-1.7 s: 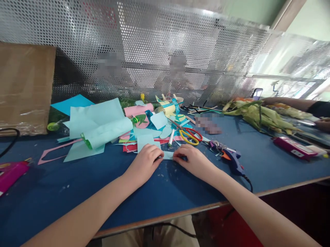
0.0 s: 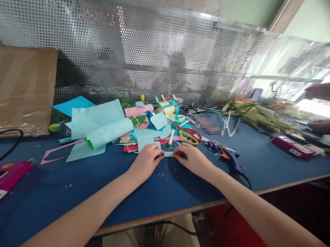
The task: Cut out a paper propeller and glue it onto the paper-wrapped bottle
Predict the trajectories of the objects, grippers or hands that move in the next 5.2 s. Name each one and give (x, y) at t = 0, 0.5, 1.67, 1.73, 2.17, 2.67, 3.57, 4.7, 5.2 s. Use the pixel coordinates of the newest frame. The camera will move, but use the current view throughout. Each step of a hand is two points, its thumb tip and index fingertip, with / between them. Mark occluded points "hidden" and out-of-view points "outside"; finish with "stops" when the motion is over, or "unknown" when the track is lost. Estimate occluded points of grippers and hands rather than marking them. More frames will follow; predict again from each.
long white glue stick: (235, 128) (235, 128) (235, 128) (235, 128) hidden hidden (328, 177) hidden hidden
left hand: (163, 156)/(164, 158) (164, 154)/(164, 158) (165, 153)/(165, 158) (165, 153)/(166, 156) (171, 155)/(169, 147) (167, 153)/(168, 148) stops
right hand: (176, 156)/(174, 158) (176, 155)/(176, 157) (176, 153)/(175, 151) (180, 149)/(178, 145) (222, 120)/(222, 118) unknown

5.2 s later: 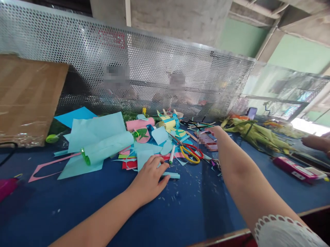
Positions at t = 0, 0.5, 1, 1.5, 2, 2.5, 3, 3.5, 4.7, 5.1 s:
small light blue paper piece: (171, 175) (172, 175) (175, 176) (184, 181) (178, 180) stops
blue hot glue gun: (218, 167) (218, 167) (240, 180) (249, 178) (235, 181) (226, 177) (223, 175) (223, 175) (226, 175) (227, 176)
long white glue stick: hidden (269, 194) (269, 194) (269, 194) (269, 194) (248, 181) outside outside (292, 193) (284, 200)
light blue paper scrap strip: hidden hidden (206, 154) (220, 150) (207, 146) hidden hidden hidden (196, 163) (194, 162)
left hand: (167, 174)/(170, 169) (168, 173)/(170, 169) (170, 174)/(171, 169) (185, 181)/(185, 176) (237, 192)/(231, 194) (222, 190)/(224, 189) (219, 189)/(221, 187) (220, 189)/(219, 187) (227, 192)/(219, 189) (225, 191)/(220, 191)

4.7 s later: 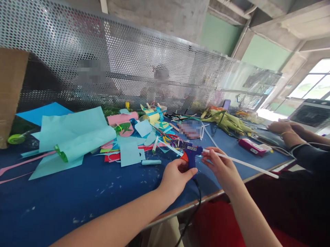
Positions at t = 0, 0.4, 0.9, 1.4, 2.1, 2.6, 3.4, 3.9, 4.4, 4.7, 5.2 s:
small light blue paper piece: (151, 162) (151, 162) (151, 162) (151, 162) (151, 162) (151, 162) (152, 164) (153, 163) (152, 164) (152, 166) (145, 169)
blue hot glue gun: (191, 153) (192, 153) (203, 151) (205, 150) (220, 146) (203, 147) (192, 149) (206, 150) (204, 155) (204, 160) (204, 160)
long white glue stick: (240, 162) (235, 167) (237, 160) (231, 157) (245, 165) (235, 153) (216, 139) (233, 149) (234, 155) (222, 156) (222, 156)
light blue paper scrap strip: (173, 149) (171, 148) (179, 143) (169, 135) (158, 127) stops
left hand: (198, 170)/(192, 169) (196, 169)/(193, 170) (166, 153)/(169, 147) unknown
right hand: (209, 151)/(206, 151) (189, 157)/(187, 159) (201, 148)/(199, 150) (203, 146)/(200, 148) (220, 147)/(214, 144) (201, 147)/(198, 150) (188, 153)/(188, 158) (199, 149)/(201, 158) (201, 155)/(212, 161) (171, 167)/(168, 163) (157, 175)/(154, 174)

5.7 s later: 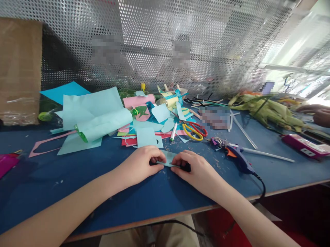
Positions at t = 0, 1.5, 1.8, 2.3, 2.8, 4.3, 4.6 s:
left hand: (161, 166)/(165, 165) (160, 172)/(163, 173) (160, 169)/(163, 173) (162, 168)/(164, 170) (163, 171)/(165, 174) (164, 169)/(164, 171) (164, 164)/(166, 167)
right hand: (175, 168)/(174, 167) (174, 172)/(173, 174) (173, 170)/(174, 174) (173, 173)/(174, 174) (174, 171)/(174, 173) stops

